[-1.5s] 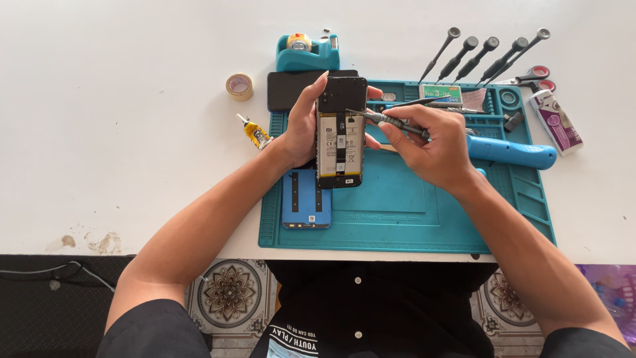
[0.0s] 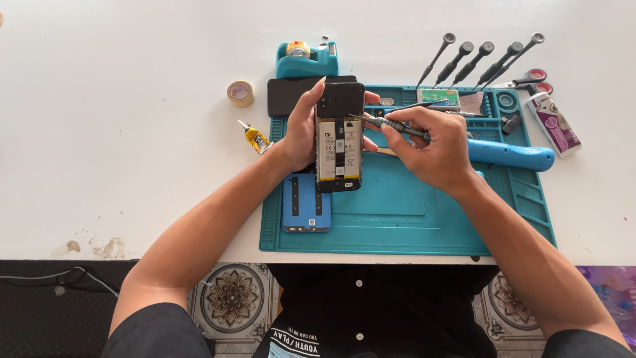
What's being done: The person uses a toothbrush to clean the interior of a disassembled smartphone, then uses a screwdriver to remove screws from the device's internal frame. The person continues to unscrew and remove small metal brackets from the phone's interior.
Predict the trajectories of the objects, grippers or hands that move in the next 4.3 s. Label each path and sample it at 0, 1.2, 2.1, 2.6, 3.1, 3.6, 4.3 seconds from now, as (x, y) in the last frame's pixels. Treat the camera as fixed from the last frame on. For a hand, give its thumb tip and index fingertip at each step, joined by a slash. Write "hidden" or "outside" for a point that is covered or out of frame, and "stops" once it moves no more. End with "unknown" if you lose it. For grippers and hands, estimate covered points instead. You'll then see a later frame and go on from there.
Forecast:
left hand: (320, 83)/(377, 98) (323, 84)/(377, 99) (325, 85)/(379, 98) (320, 85)/(376, 97) (328, 101)/(364, 82) (327, 106)/(357, 84) (328, 106)/(352, 86)
right hand: (387, 129)/(388, 117) (386, 131)/(387, 117) (386, 131)/(388, 118) (384, 132)/(387, 117) (383, 135)/(388, 119) (379, 145)/(388, 125) (370, 137)/(382, 125)

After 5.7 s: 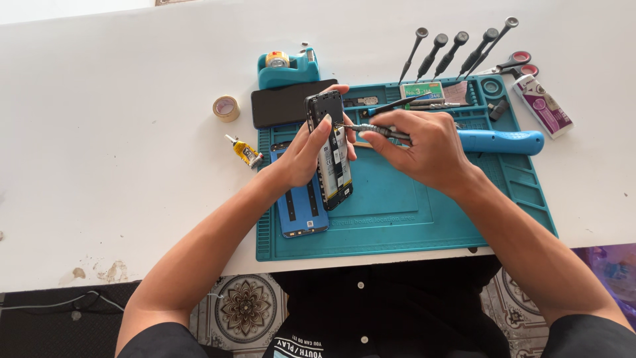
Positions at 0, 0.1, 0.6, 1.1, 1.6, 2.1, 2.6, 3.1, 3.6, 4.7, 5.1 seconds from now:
opened black smartphone with exposed battery: (331, 150) (331, 150) (281, 113) (281, 115) (284, 115) (284, 115) (285, 116) (288, 120) (293, 123) (314, 140) (331, 147)
dark grey precision screwdriver: (382, 131) (381, 132) (371, 134) (371, 148) (384, 148) (375, 181) (377, 162) (361, 157) (356, 160) (382, 114) (392, 102)
wooden toothbrush: (365, 145) (365, 145) (358, 144) (393, 185) (388, 187) stops
left hand: (325, 119)/(344, 88) (322, 116)/(343, 87) (238, 70)/(284, 56) (236, 70)/(295, 57) (239, 68)/(298, 56) (244, 69)/(301, 59) (240, 73)/(303, 51) (246, 79)/(310, 50) (250, 82)/(316, 53) (286, 91)/(348, 71) (287, 92)/(359, 83)
right hand: (365, 139)/(375, 123) (366, 148)/(373, 116) (361, 145)/(367, 133) (364, 160)/(377, 156) (369, 159)/(382, 154) (367, 201)/(375, 187) (364, 176)/(375, 164) (357, 168)/(363, 158) (353, 168)/(357, 158) (379, 120)/(384, 111) (388, 106)/(393, 96)

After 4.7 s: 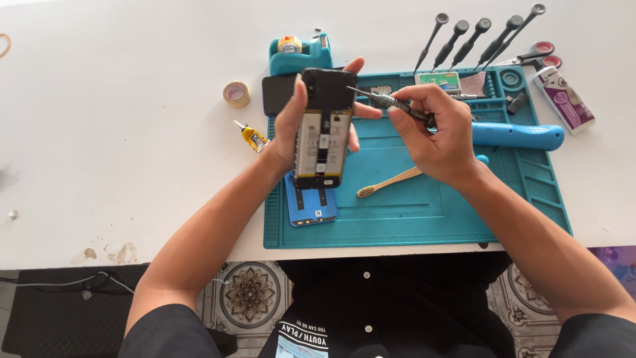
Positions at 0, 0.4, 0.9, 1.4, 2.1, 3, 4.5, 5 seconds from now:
opened black smartphone with exposed battery: (324, 129) (341, 137) (341, 138) (343, 146) (344, 146) stops
dark grey precision screwdriver: (395, 104) (406, 92) (383, 110) (400, 92) (394, 98) (392, 106) stops
left hand: (298, 78)/(361, 59) (298, 79)/(372, 71) (297, 83)/(370, 75) (305, 90)/(378, 87) (306, 92)/(381, 88) (306, 91)/(382, 92) (316, 98)/(383, 93) (317, 99)/(382, 93)
right hand: (391, 110)/(397, 101) (401, 96)/(407, 86) (380, 119)/(385, 106) (397, 99)/(402, 88) (389, 105)/(393, 94) (383, 112)/(388, 97) stops

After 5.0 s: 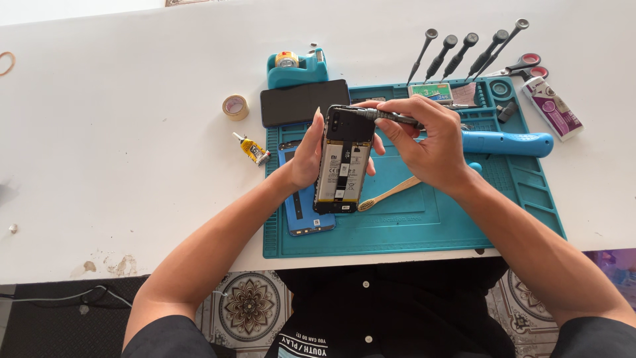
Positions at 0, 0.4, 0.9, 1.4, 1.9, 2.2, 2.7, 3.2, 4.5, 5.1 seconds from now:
dark grey precision screwdriver: (386, 115) (386, 115) (389, 115) (393, 119) (396, 117) (397, 117) (399, 116) (399, 118) stops
left hand: (314, 110)/(377, 103) (315, 111)/(379, 103) (318, 112)/(378, 102) (331, 124)/(360, 92) (326, 122)/(355, 83) (324, 127)/(355, 82) (324, 134)/(350, 82) (337, 134)/(353, 85) (336, 128)/(360, 90) (340, 126)/(362, 95)
right hand: (378, 123)/(380, 108) (379, 122)/(381, 109) (380, 121)/(384, 109) (381, 117)/(383, 111) (385, 119)/(390, 107) (383, 117)/(389, 111) (385, 129)/(397, 104) (385, 126)/(395, 111) (385, 129)/(396, 100) (384, 127)/(395, 111)

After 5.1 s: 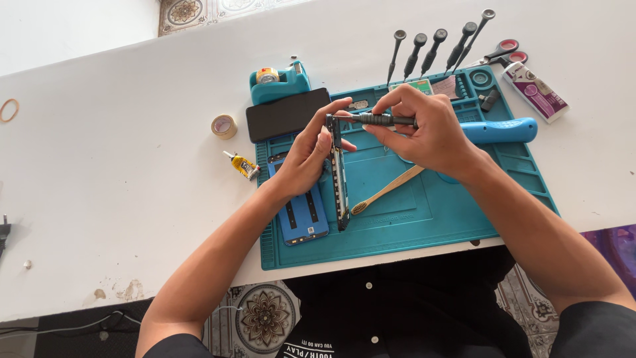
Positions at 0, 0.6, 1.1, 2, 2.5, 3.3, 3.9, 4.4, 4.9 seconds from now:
opened black smartphone with exposed battery: (338, 172) (336, 178) (335, 184) (291, 149) (300, 150) stops
dark grey precision screwdriver: (380, 119) (376, 126) (381, 126) (380, 121) (377, 135) (376, 133) (368, 137) (381, 127) (385, 120)
left hand: (326, 133)/(347, 100) (335, 142)/(346, 111) (350, 173)/(353, 119) (284, 123)/(304, 93) (298, 126)/(318, 100) (305, 125)/(325, 102) (301, 123)/(320, 100) (297, 124)/(317, 87) (299, 126)/(326, 92)
right hand: (371, 129)/(379, 112) (366, 137)/(372, 119) (370, 137)/(373, 121) (366, 131)/(372, 118) (364, 145)/(369, 133) (363, 144)/(371, 133) (354, 146)/(357, 131) (363, 134)/(364, 125) (372, 121)/(373, 116)

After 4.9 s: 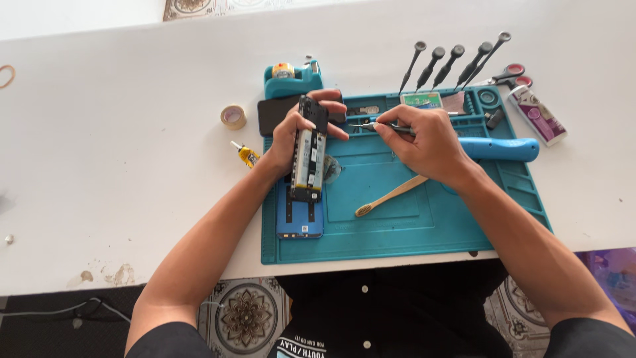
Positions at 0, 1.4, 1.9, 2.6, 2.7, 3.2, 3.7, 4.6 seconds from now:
left hand: (306, 125)/(335, 95) (309, 131)/(345, 113) (310, 128)/(343, 116) (310, 130)/(347, 114) stops

